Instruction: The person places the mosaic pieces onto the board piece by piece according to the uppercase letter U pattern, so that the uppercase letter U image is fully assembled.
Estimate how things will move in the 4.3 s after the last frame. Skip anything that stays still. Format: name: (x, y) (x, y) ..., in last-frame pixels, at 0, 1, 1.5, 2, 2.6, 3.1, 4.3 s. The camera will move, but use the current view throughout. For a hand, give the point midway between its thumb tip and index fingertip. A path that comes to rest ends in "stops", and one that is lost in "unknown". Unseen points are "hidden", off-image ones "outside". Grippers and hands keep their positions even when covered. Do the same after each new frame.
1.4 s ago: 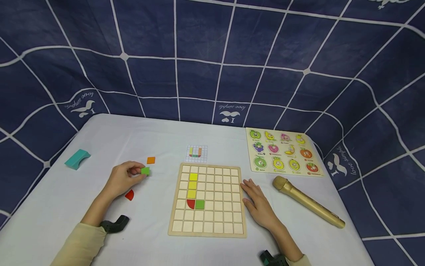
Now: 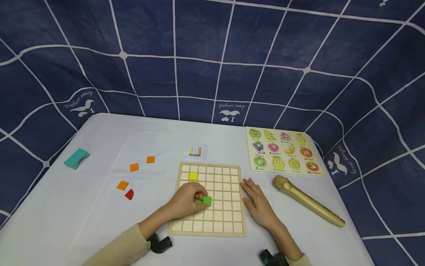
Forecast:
red quarter-circle tile: (129, 194) (129, 194) (129, 194) (129, 194) (129, 194) (130, 194) (137, 189)
left hand: (203, 206) (206, 208) (182, 199) (137, 193) (123, 197) (123, 198) (131, 194)

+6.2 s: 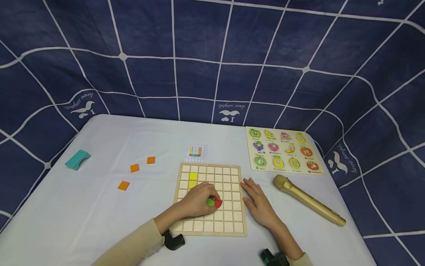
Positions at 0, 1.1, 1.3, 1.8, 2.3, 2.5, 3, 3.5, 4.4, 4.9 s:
orange square tile: (124, 185) (124, 185) (124, 185) (124, 185) (124, 185) (124, 185) (124, 185) (124, 186) (131, 181) (166, 176)
left hand: (216, 208) (212, 203) (198, 194) (136, 179) (118, 183) (118, 185) (117, 187) (117, 188) (123, 184) (161, 180)

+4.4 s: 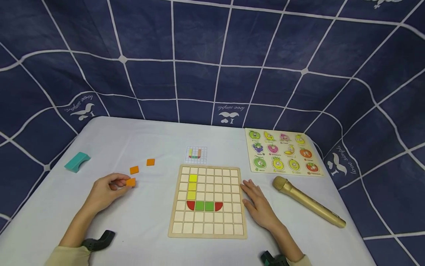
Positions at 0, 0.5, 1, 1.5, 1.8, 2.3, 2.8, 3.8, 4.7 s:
orange square tile: (131, 183) (166, 177) (205, 185) (219, 194) stops
left hand: (123, 186) (161, 182) (201, 189) (216, 198) (216, 199) (217, 200) (204, 191) (127, 167) (126, 173)

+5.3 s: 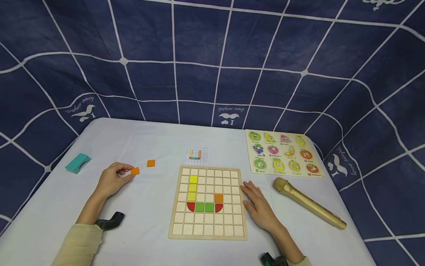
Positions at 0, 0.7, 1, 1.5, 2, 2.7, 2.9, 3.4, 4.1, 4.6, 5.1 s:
orange square tile: (135, 171) (142, 168) (153, 168) (186, 173) (215, 183) (219, 189) stops
left hand: (126, 174) (135, 171) (146, 172) (181, 176) (211, 186) (216, 192) (216, 192) (208, 182) (148, 159) (144, 162) (144, 165)

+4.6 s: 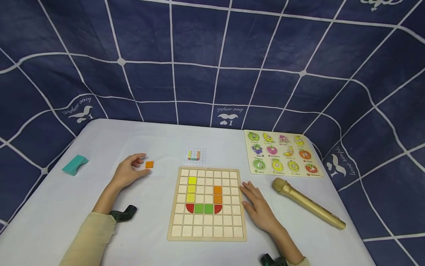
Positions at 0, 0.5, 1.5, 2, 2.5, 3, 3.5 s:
orange square tile: (149, 164) (149, 165) (150, 164) (161, 163) (194, 167) (213, 174) hidden
left hand: (142, 164) (143, 166) (143, 166) (155, 165) (190, 170) (210, 177) unknown

